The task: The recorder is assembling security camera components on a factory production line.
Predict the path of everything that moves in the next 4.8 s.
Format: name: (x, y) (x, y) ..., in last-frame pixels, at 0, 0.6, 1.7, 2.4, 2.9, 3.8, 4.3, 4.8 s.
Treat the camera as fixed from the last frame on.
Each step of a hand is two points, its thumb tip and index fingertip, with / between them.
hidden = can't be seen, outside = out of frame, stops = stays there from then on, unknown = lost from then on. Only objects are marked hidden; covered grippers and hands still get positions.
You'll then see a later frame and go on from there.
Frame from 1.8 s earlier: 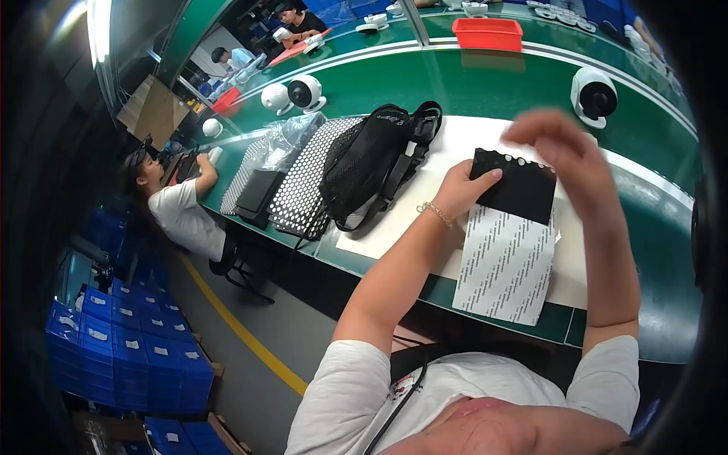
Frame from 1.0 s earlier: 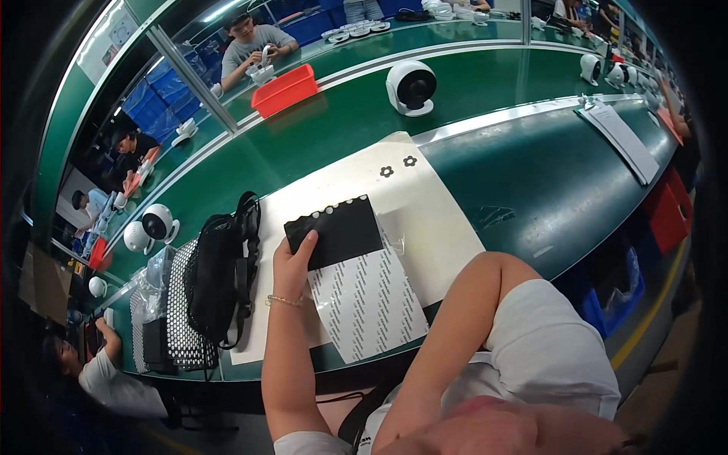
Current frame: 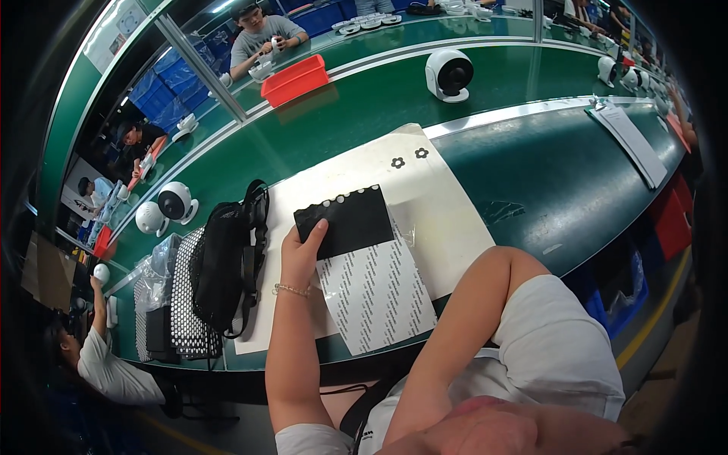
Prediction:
right hand: (447, 419)/(413, 424) (451, 422)/(416, 430) (425, 441)/outside (448, 443)/outside (427, 435)/(403, 446) outside (457, 448)/(435, 450) (507, 404)/(453, 443)

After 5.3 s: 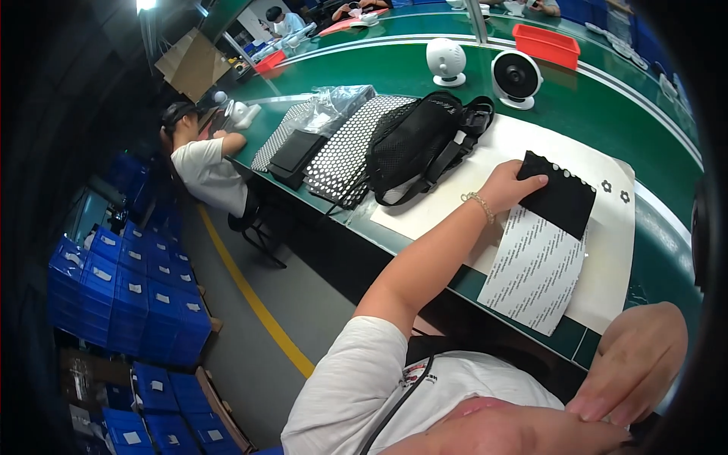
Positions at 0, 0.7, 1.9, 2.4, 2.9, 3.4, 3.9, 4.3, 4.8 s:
sheet of black adhesive pads with white backing: (543, 239) (548, 239) (526, 235) (525, 233) (531, 236) (531, 240) (539, 240) (538, 238) (543, 251)
white round camera with stand: (446, 61) (446, 61) (446, 61) (446, 61) (446, 61) (446, 61) (547, 80) (559, 83) (584, 150)
left hand: (540, 179)/(535, 177) (547, 180)/(540, 178) (525, 173)/(523, 171) (524, 173)/(522, 170) (531, 176)/(528, 175) (530, 178)/(528, 177) (536, 184)/(533, 180) (533, 180)/(532, 180) (533, 200)/(532, 191)

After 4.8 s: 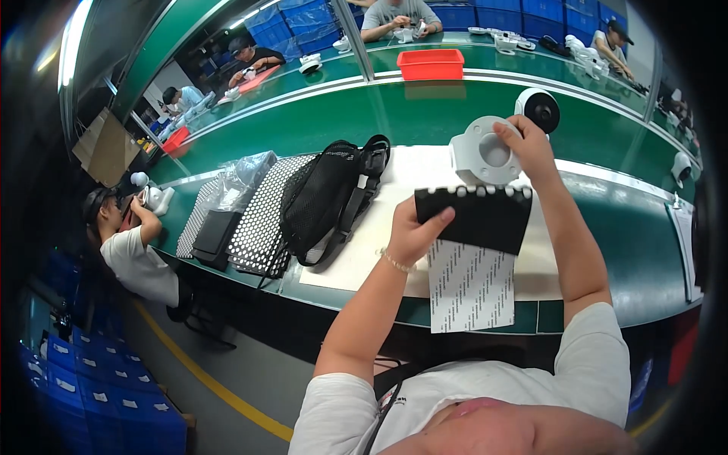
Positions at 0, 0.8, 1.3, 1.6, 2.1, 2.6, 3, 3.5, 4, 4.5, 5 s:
sheet of black adhesive pads with white backing: (473, 255) (462, 269) (463, 265) (463, 266) (464, 277) (464, 300) (468, 289) stops
white round camera with stand: (486, 151) (476, 202) stops
left hand: (449, 214)/(446, 206) (427, 239)/(424, 229) (431, 237)/(426, 219) (432, 240)/(430, 223) (440, 244)/(439, 233) (447, 260)/(437, 260) (455, 261)/(439, 263) (455, 262)/(439, 263) (455, 260)/(440, 260) (454, 259)/(443, 259) (452, 255)/(439, 255)
right hand: (496, 124)/(500, 133) (494, 230)/(483, 193) (492, 208)/(491, 193) (498, 210)/(497, 199) (484, 230)/(481, 220) (468, 267)/(441, 251) (494, 159)/(490, 115) (491, 167)/(483, 120) (466, 167)/(460, 130) (477, 182)/(458, 154) (483, 215)/(486, 217)

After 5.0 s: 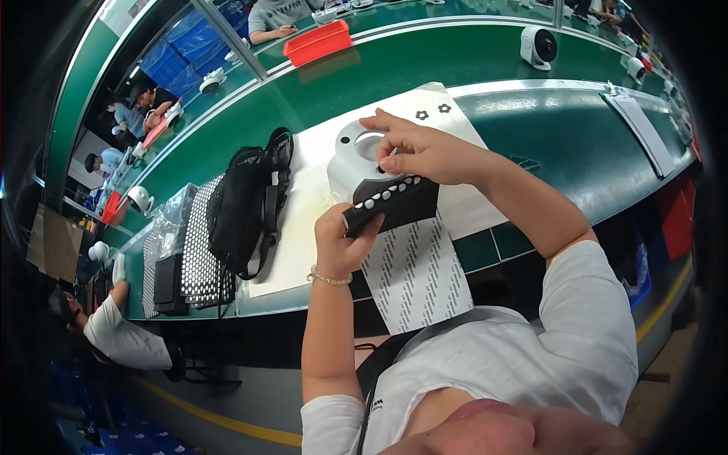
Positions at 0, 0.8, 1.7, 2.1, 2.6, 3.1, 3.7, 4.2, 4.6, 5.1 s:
sheet of black adhesive pads with white backing: (409, 245) (416, 253) (411, 244) (411, 244) (411, 246) (408, 254) (408, 259) (403, 199) (396, 203) (393, 202)
white round camera with stand: (364, 159) (364, 159) (364, 159) (364, 159) (377, 159) (395, 148) (452, 47) (511, 39) stops
left hand: (378, 218)/(364, 223) (370, 221)/(366, 208) (379, 214)/(364, 222) (380, 211)/(369, 216) (369, 218)/(355, 216) (367, 224)/(353, 223) (379, 244)/(366, 232) (357, 157)/(352, 140) (363, 157)/(360, 148) (361, 156)/(359, 149)
right hand: (387, 167)/(392, 168) (367, 219)/(359, 209) (417, 142)/(419, 146) (426, 154)/(423, 152) (406, 152)/(406, 142) (392, 155)/(386, 160) (449, 79)/(450, 79) (515, 141)/(515, 129) (542, 176)/(544, 162) (539, 172)/(541, 158)

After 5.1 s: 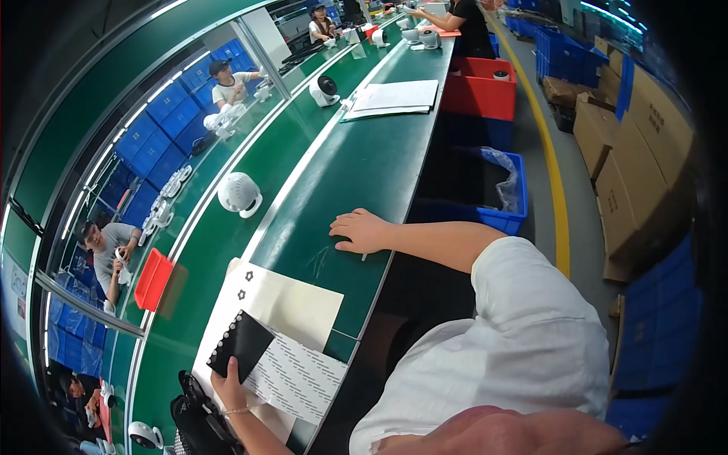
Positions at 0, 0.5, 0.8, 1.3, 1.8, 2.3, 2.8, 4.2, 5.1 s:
sheet of black adhesive pads with white backing: (276, 366) (277, 366) (278, 367) (277, 369) (254, 358) stops
black mesh bag with strap: (199, 423) (199, 423) (199, 423) (199, 423) (209, 431) (202, 452) outside (440, 144) (362, 135)
left hand: (232, 358)/(229, 352) (235, 358)/(231, 352) (237, 359)/(231, 355) (244, 351)/(231, 359) (199, 426)/(185, 438) (180, 446)/(181, 453) (121, 454)/outside (413, 133)/(408, 128) (355, 129)/(347, 135)
right hand: (340, 246)/(335, 234) (343, 246)/(338, 233) (343, 247)/(337, 235) (353, 222)/(345, 213) (356, 223)/(348, 214) (372, 219)/(365, 218) (386, 237)/(380, 223) (577, 287)/(575, 290) (515, 158)/(517, 157)

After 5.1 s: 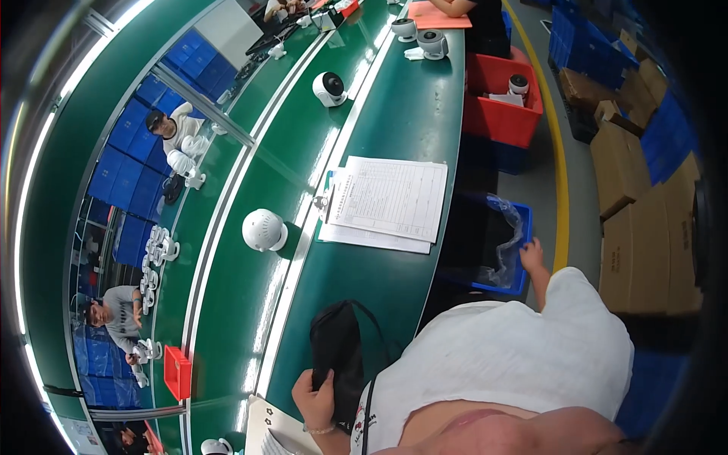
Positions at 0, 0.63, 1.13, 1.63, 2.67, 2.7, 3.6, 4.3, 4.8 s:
black mesh bag with strap: (339, 358) (379, 287) (366, 259) (350, 265) (391, 291) (392, 294) outside outside outside
white round camera with stand: (431, 45) (431, 45) (431, 45) (429, 42) (425, 67) (423, 68) (327, 376) outside outside
left hand: (331, 372)/(323, 376) (370, 307)/(362, 316) (356, 280)/(349, 288) (344, 280)/(341, 288) (392, 309)/(386, 322) (392, 312)/(386, 325) outside outside outside
right hand: (520, 248)/(522, 243) (427, 102)/(435, 88) (415, 75)/(424, 66) (422, 64)/(434, 54) (431, 89)/(435, 81) (430, 91)/(434, 83) (343, 301)/(336, 303) (290, 439)/(291, 436) (285, 419)/(286, 420)

